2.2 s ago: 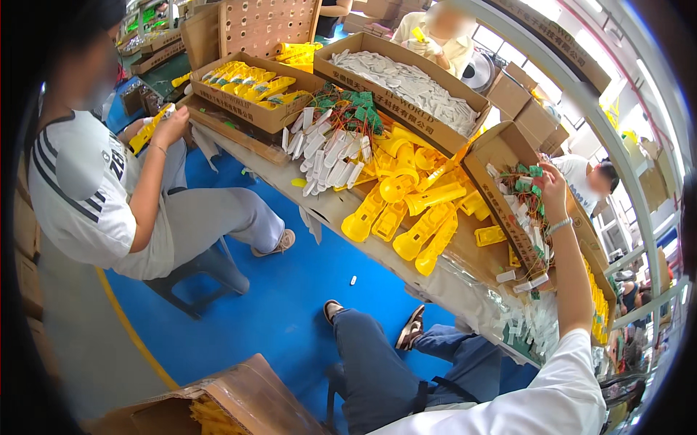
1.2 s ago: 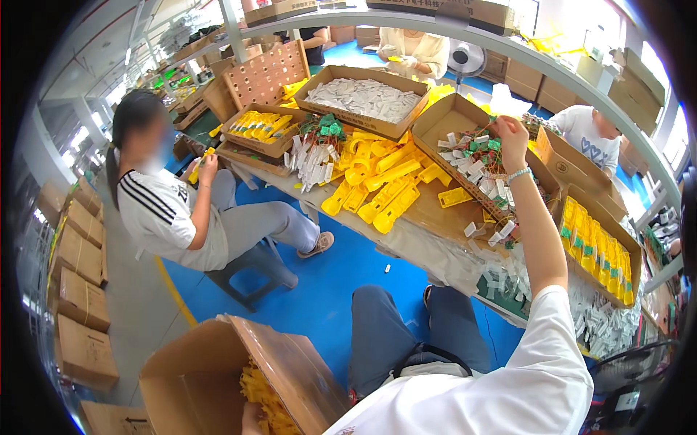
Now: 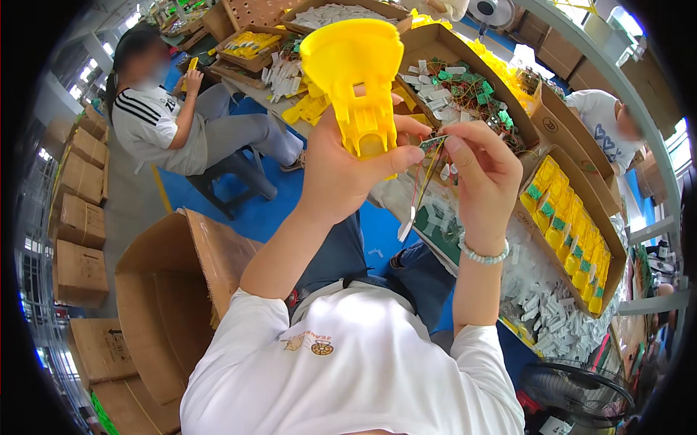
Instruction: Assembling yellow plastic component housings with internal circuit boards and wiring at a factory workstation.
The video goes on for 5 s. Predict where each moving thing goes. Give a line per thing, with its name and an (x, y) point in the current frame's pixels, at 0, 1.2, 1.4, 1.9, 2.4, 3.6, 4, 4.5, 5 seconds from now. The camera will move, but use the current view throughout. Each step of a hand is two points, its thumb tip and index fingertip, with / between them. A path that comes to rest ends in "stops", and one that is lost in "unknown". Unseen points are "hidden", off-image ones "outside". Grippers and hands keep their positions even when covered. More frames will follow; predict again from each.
yellow plastic housing: (357, 87) (378, 121) (396, 134) (388, 126) (389, 123) (399, 126) (410, 129) (397, 105) (383, 99)
green circuit board with wires and white module: (433, 142) (423, 143) (440, 136) (417, 143) (386, 153) (393, 159) (405, 161) (400, 134) (388, 130)
left hand: (414, 154)/(388, 97) (399, 129)/(387, 91) (393, 149)/(395, 109) (375, 134)/(377, 111) (365, 135)/(368, 113) (376, 145)/(379, 120) (391, 143)/(393, 118) (383, 117)/(382, 90) (374, 112)/(364, 80)
right hand: (448, 143)/(445, 130) (435, 137)/(428, 132) (452, 133)/(446, 126) (435, 139)/(429, 135) (403, 150)/(400, 147) (408, 155)/(413, 141) (422, 156)/(426, 144) (426, 155)/(425, 138) (391, 180)/(390, 165)

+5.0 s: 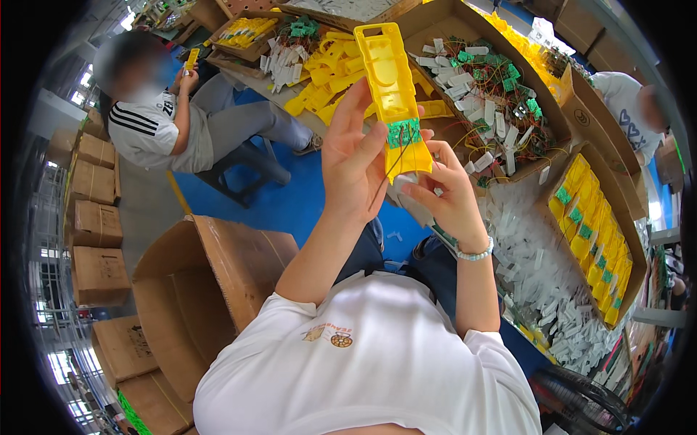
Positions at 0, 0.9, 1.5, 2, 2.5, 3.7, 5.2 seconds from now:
yellow plastic housing: (394, 100) (355, 102) (371, 110) (382, 130) (399, 138) (420, 179) (272, 152)
green circuit board with wires and white module: (403, 133) (365, 134) (377, 145) (378, 173) (391, 179) (399, 223) (278, 176)
left hand: (383, 120)/(369, 76) (359, 130)/(340, 90) (372, 145)/(350, 99) (364, 156)/(357, 108) (384, 158)/(383, 116) (385, 187)/(407, 148) (262, 165)/(275, 143)
right hand: (408, 189)/(406, 172) (377, 219)/(369, 198) (399, 234)/(374, 213) (419, 196)/(419, 170) (446, 151)/(457, 131) (418, 144)/(416, 126) (364, 23)/(366, 20)

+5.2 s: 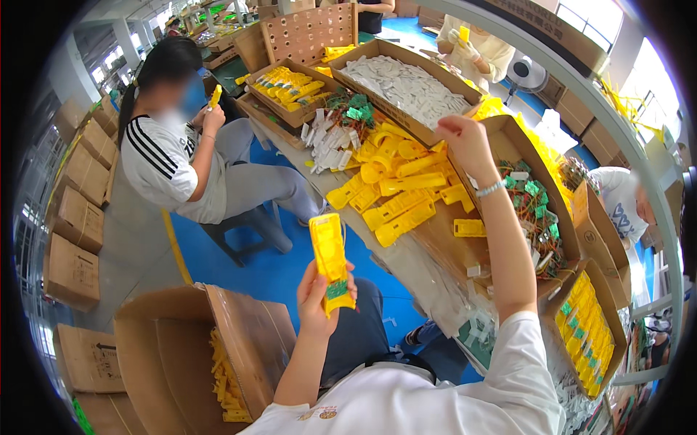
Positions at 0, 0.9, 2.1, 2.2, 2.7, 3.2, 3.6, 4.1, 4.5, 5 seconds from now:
yellow plastic housing: (331, 261) (307, 239) (475, 287) (484, 289) (497, 283) (493, 287) (496, 289) (494, 291) (500, 295) (502, 302)
green circuit board with wires and white module: (337, 289) (317, 261) hidden hidden hidden hidden hidden (501, 323) (508, 330) (507, 337)
white oval port cover: hidden hidden (488, 320) (491, 320) (497, 314) (498, 317) (498, 320) (485, 324) (492, 333) (493, 340)
left hand: (321, 274)/(333, 250) (299, 245)/(307, 221) (473, 288)/(469, 244) (480, 291)/(477, 247) (497, 287)/(490, 245) (492, 292)/(486, 251) (495, 299)/(488, 253) (476, 306)/(507, 268) (481, 322)/(516, 277) (485, 334)/(516, 288)
right hand: (436, 133)/(436, 128) (442, 98)/(432, 78) (497, 323)/(504, 303) (500, 323)/(505, 304) (506, 313)/(504, 302) (508, 315)/(504, 308) (505, 319)/(504, 313) (489, 342)/(523, 322) (487, 343)/(525, 315) (488, 343)/(526, 327)

